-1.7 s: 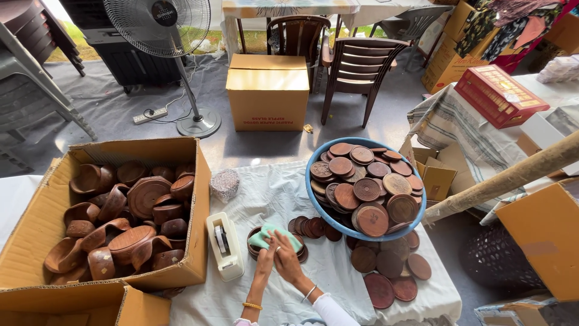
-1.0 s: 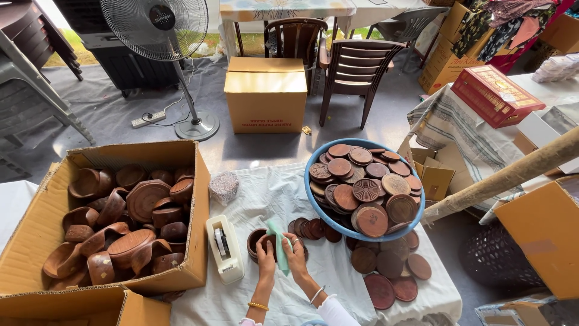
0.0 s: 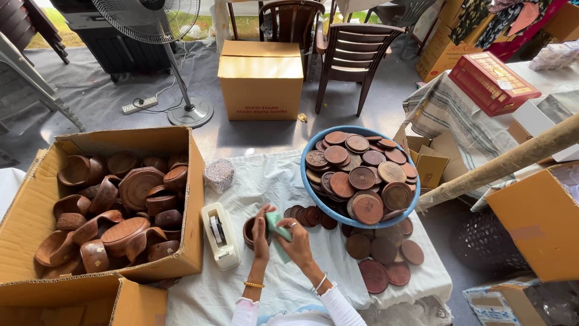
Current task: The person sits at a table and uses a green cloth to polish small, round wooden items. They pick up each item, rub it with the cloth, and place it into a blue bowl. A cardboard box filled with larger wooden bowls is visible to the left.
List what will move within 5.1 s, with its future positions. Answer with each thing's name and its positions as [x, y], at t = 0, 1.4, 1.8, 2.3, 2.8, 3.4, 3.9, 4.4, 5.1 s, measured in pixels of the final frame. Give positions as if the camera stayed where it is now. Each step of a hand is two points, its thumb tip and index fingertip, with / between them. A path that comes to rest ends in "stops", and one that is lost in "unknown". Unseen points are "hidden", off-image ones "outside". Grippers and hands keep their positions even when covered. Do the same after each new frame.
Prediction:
green cloth: [278, 231] [272, 243] [272, 239] [268, 236] [274, 229] [275, 230] [271, 238] [271, 237] [277, 227]
left hand: [259, 218]/[266, 203] [245, 216]/[271, 212] [250, 214]/[271, 211] [253, 215]/[273, 213] [257, 218]/[278, 215] [254, 218]/[270, 210] [254, 219]/[266, 209] [252, 221]/[264, 212] [255, 222]/[276, 216]
right hand: [279, 232]/[281, 221] [269, 246]/[267, 234] [271, 242]/[268, 228] [267, 242]/[266, 225] [273, 232]/[270, 218] [279, 235]/[273, 219] [273, 240]/[271, 225] [269, 240]/[269, 228] [276, 230]/[273, 215]

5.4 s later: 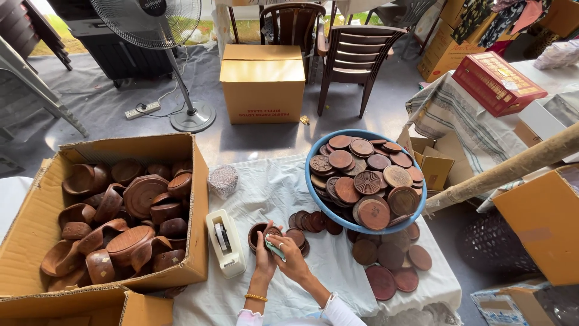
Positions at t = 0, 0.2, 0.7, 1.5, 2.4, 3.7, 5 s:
green cloth: [275, 249] [281, 237] [283, 237] [281, 245] [283, 237] [276, 244] [279, 240]
left hand: [256, 230]/[271, 221] [264, 231]/[281, 223] [268, 232]/[284, 224] [255, 231]/[269, 220] [261, 232]/[276, 221] [258, 234]/[271, 225] [269, 238]/[283, 229]
right hand: [274, 255]/[268, 237] [284, 244]/[276, 227] [283, 244]/[277, 228] [282, 246]/[279, 232] [284, 240]/[280, 225] [277, 249]/[273, 235] [280, 250]/[275, 235]

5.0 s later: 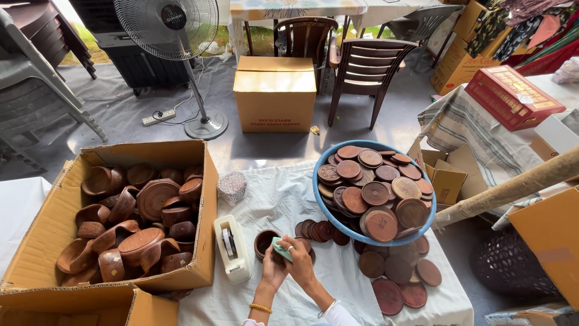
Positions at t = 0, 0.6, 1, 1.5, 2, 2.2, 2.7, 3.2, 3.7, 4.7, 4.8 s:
green cloth: [281, 248] [283, 250] [279, 261] [285, 257] [284, 251] [285, 255] [285, 254] [284, 250] [280, 262] [278, 256] [282, 249]
left hand: [271, 245]/[286, 237] [271, 246]/[284, 243] [260, 245]/[274, 238] [261, 245]/[273, 238] [264, 245]/[282, 242] [259, 243]/[273, 235] [264, 246]/[278, 243] [269, 247]/[285, 246] [264, 246]/[285, 245] [256, 242]/[272, 227] [259, 242]/[275, 228]
right hand: [283, 258]/[277, 243] [284, 258]/[279, 244] [279, 267]/[278, 256] [284, 258]/[285, 249] [283, 258]/[278, 244] [284, 257]/[285, 247] [283, 257]/[283, 244] [283, 254]/[282, 242] [278, 268]/[271, 252] [276, 261]/[271, 249] [281, 256]/[276, 243]

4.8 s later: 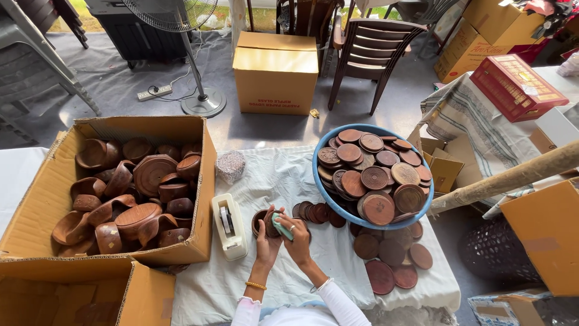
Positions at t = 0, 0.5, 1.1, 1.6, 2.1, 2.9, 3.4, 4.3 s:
green cloth: [281, 226] [287, 224] [283, 236] [280, 238] [280, 238] [287, 228] [274, 236] [282, 230]
left hand: [259, 219]/[274, 206] [262, 217]/[278, 206] [260, 217]/[275, 205] [270, 223]/[283, 215] [265, 224]/[278, 213] [270, 225]/[281, 223] [268, 222]/[290, 219] [265, 223]/[283, 222]

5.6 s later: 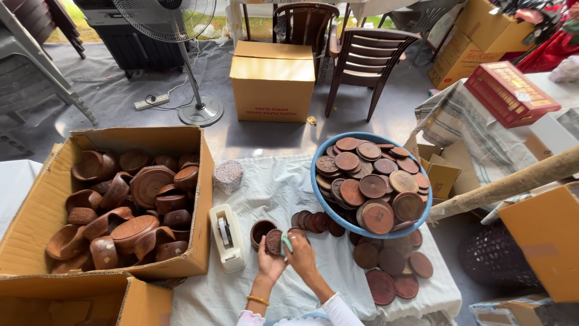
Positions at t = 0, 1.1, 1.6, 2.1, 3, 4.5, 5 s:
green cloth: [286, 244] [276, 254] [276, 250] [283, 251] [288, 242] [294, 230] [282, 234]
small round carved wooden coaster: [274, 242] [267, 241] [272, 240] [271, 241] [281, 243] [283, 250] [278, 242]
left hand: [263, 237]/[281, 233] [255, 236]/[277, 228] [259, 234]/[283, 229] [265, 236]/[273, 226] [282, 243]/[282, 234] [282, 247]/[278, 241] [276, 243]/[279, 236]
right hand: [287, 245]/[288, 235] [275, 254]/[275, 244] [280, 254]/[274, 240] [281, 248]/[278, 235] [288, 244]/[281, 230] [293, 230]/[296, 212] [279, 236]/[276, 225]

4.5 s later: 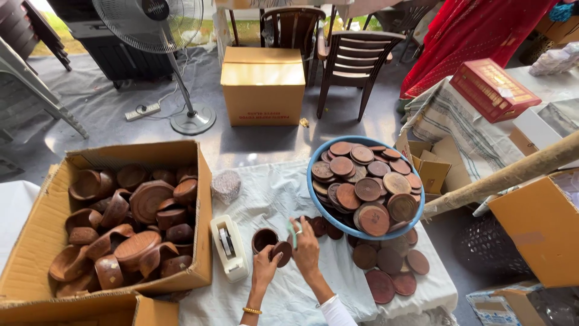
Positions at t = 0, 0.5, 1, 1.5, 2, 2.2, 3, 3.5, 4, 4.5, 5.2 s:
green cloth: [292, 235] [280, 239] [281, 235] [279, 240] [264, 233] [277, 231] [287, 234] [270, 233] [274, 233] [279, 225] [264, 234]
small round carved wooden coaster: [281, 254] [277, 246] [271, 238] [267, 235] [266, 243] [271, 242] [275, 237] [269, 246] [272, 244] [268, 238] [264, 246]
left hand: [281, 250]/[277, 244] [274, 247]/[277, 240] [275, 236]/[272, 231] [272, 234]/[267, 231] [271, 243]/[270, 241] [275, 243]/[273, 236] [277, 240]/[276, 235] [271, 245]/[270, 238] [280, 244]/[275, 237] [273, 238]/[268, 232] [268, 248]/[267, 238]
right hand: [291, 234]/[293, 216] [277, 241]/[274, 230] [285, 226]/[282, 219] [281, 229]/[275, 223] [270, 242]/[261, 236] [281, 232]/[275, 224] [286, 233]/[286, 224] [274, 247]/[263, 237] [286, 241]/[280, 225] [280, 239]/[281, 219] [272, 247]/[261, 240]

